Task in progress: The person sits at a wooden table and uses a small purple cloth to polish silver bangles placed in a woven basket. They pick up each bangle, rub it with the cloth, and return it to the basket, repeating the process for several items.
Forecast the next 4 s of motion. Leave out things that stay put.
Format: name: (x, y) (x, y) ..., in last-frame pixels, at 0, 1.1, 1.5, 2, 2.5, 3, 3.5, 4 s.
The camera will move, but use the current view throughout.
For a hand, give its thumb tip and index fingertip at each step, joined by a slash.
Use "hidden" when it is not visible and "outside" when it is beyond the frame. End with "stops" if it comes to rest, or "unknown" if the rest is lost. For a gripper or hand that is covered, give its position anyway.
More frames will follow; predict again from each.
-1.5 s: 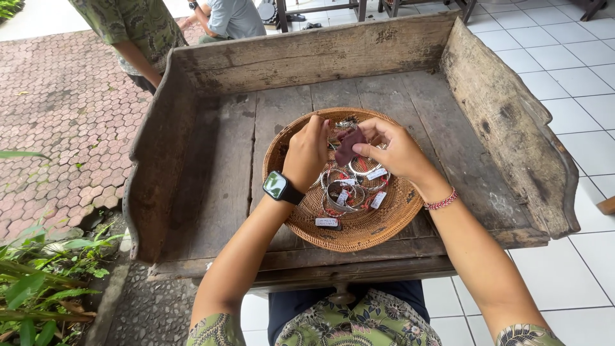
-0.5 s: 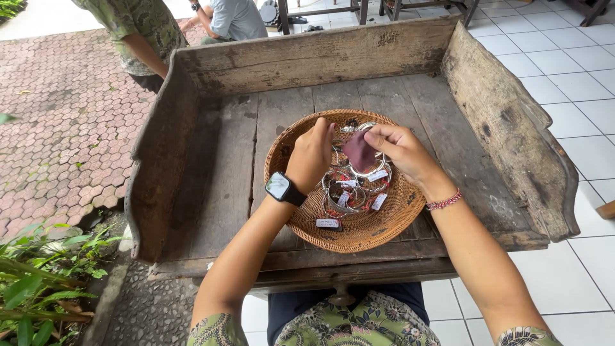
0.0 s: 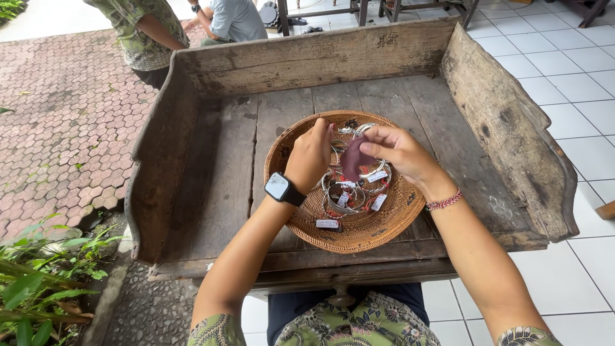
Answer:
small purple polishing cloth: (354, 157) (356, 154) (365, 155) (372, 142) (360, 139) (363, 134) (367, 132) (371, 132)
ornate silver cuff bangle: (346, 135) (347, 136) (354, 141) (360, 140) (350, 133) (355, 130) (362, 135) (365, 136)
left hand: (331, 130)/(328, 133) (335, 132)/(330, 136) (344, 141)/(339, 142) (357, 161)/(352, 157) (346, 156)/(351, 152) (348, 155)/(353, 153) (355, 157)/(354, 155) (358, 155)/(353, 154)
right hand: (359, 148)/(355, 147) (361, 142)/(354, 146) (363, 131)/(362, 144) (373, 117)/(370, 131) (361, 143)/(358, 128) (365, 134)/(362, 130) (364, 125)/(363, 128) (373, 123)/(368, 125)

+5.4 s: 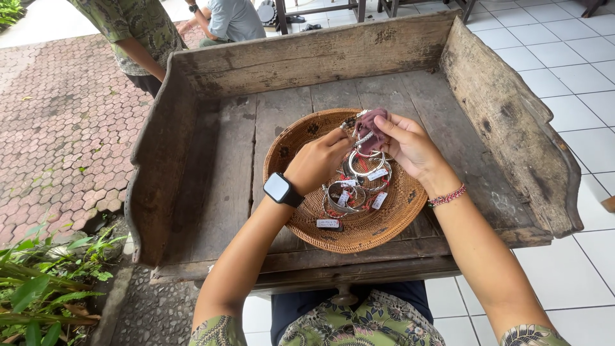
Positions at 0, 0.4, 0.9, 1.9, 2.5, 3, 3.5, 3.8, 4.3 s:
small purple polishing cloth: (370, 130) (372, 127) (366, 127) (371, 122) (363, 133) (368, 134) (366, 136) (365, 139) (364, 146)
ornate silver cuff bangle: (358, 128) (363, 131) (350, 126) (351, 122) (350, 132) (353, 132) (348, 135) stops
left hand: (347, 150)/(349, 149) (346, 150)/(348, 151) (343, 148)/(346, 150) (334, 132)/(338, 111) (331, 129)/(338, 115) (335, 134)/(341, 120) (337, 135)/(337, 122) (339, 138)/(340, 129) (340, 139)/(341, 130)
right hand: (375, 115)/(366, 119) (384, 113)/(371, 117) (368, 127)/(362, 121) (374, 120)/(366, 122) (364, 124)/(360, 134) (366, 122)/(363, 132) (362, 127)/(360, 125) (359, 131)/(367, 143) (356, 140)/(361, 146)

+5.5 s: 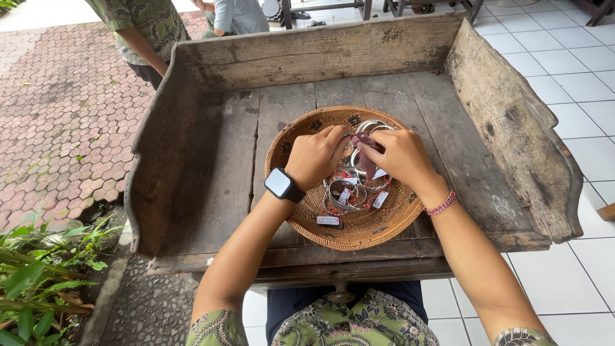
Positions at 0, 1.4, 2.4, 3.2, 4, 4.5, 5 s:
small purple polishing cloth: (366, 152) (363, 141) (368, 133) (370, 134) (357, 144) (358, 139) (360, 140)
left hand: (346, 141)/(347, 132) (329, 125)/(328, 119) (332, 125)/(332, 115) (326, 123)/(326, 111) (334, 127)/(334, 115) (327, 123)/(327, 113) (328, 124)/(327, 114)
right hand: (358, 147)/(373, 150) (365, 139)/(356, 125) (367, 138)/(363, 121) (382, 129)/(372, 121) (360, 137)/(363, 132) (363, 135)/(363, 127) (367, 130)/(364, 128)

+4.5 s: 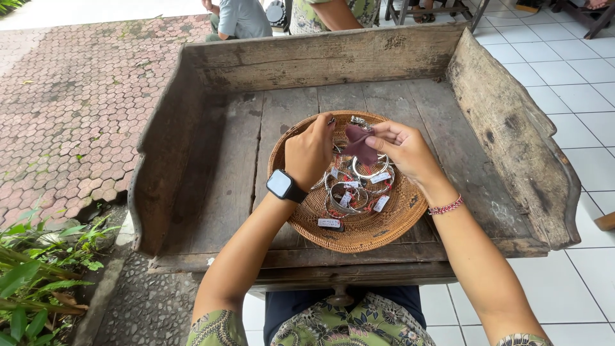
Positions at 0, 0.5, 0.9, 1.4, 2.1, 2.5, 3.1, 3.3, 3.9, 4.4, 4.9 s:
small purple polishing cloth: (360, 143) (363, 144) (358, 147) (361, 144) (371, 136) (360, 148) (363, 146) (366, 141) (359, 147) (364, 145) (368, 143)
left hand: (330, 127)/(331, 116) (331, 127)/(331, 118) (327, 127)/(326, 117) (329, 128)/(330, 119) (338, 133)/(340, 131) (331, 129)/(334, 127) stops
right hand: (366, 139)/(366, 131) (370, 134)/(367, 132) (363, 144)/(359, 142) (368, 138)/(364, 140) (366, 138)/(361, 141) (360, 149)/(359, 148) (362, 147)/(356, 147) (369, 140)/(362, 148) (359, 153)/(362, 145) (363, 148)/(362, 146) (370, 137)/(365, 149)

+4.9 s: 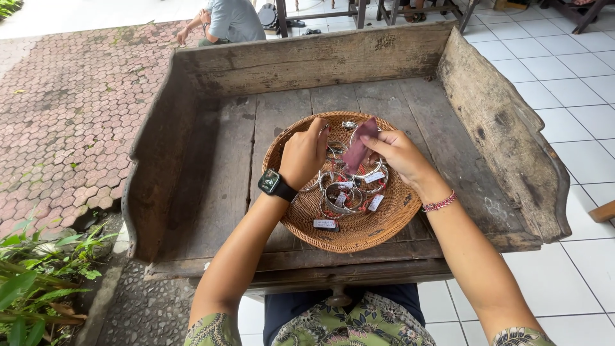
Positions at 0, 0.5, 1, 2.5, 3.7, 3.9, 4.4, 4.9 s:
small purple polishing cloth: (360, 143) (358, 147) (356, 153) (360, 147) (352, 156) (354, 162) (352, 163) (357, 158)
ornate silver cuff bangle: (341, 137) (341, 138) (340, 136) (342, 137) (343, 142) (346, 145) (344, 147) (346, 150)
left hand: (326, 132)/(325, 127) (326, 134)/(325, 128) (323, 132)/(321, 127) (327, 134)/(325, 128) (330, 141)/(324, 139) (331, 145)/(327, 141) (333, 149)/(328, 146) (335, 151)/(333, 147)
right hand: (361, 137)/(357, 149) (358, 141)/(353, 150) (353, 159)/(350, 149) (360, 133)/(353, 142) (352, 159)/(352, 149) (357, 150)/(357, 153) (351, 166)/(347, 158) (351, 154)/(348, 162)

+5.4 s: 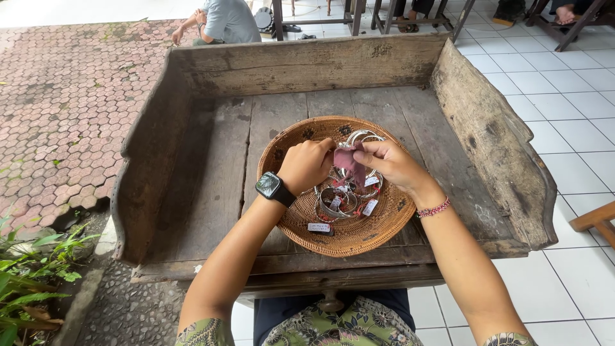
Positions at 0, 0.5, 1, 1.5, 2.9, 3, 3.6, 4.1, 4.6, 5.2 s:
small purple polishing cloth: (350, 163) (349, 168) (346, 171) (354, 146) (353, 158) (356, 157) (356, 152) (354, 158) (368, 141) (359, 153)
ornate silver cuff bangle: (342, 154) (341, 154) (337, 152) (337, 148) (337, 154) (337, 153) (343, 150) (340, 150) (338, 138) (343, 144)
left hand: (332, 157)/(330, 151) (329, 155)/(329, 151) (326, 146)/(322, 142) (329, 145)/(325, 140) (334, 155)/(324, 156) (337, 153)/(326, 154) (337, 148)/(332, 150) (339, 148)/(333, 151) (333, 138)/(343, 129) (328, 141)/(336, 131)
right hand: (353, 156)/(348, 166) (349, 160)/(344, 170) (348, 163)/(344, 163) (353, 140)/(352, 152) (348, 149)/(349, 152) (347, 150)/(348, 151) (347, 146)/(350, 149) (349, 150)/(351, 160) (368, 130)/(363, 134) (355, 141)/(353, 147)

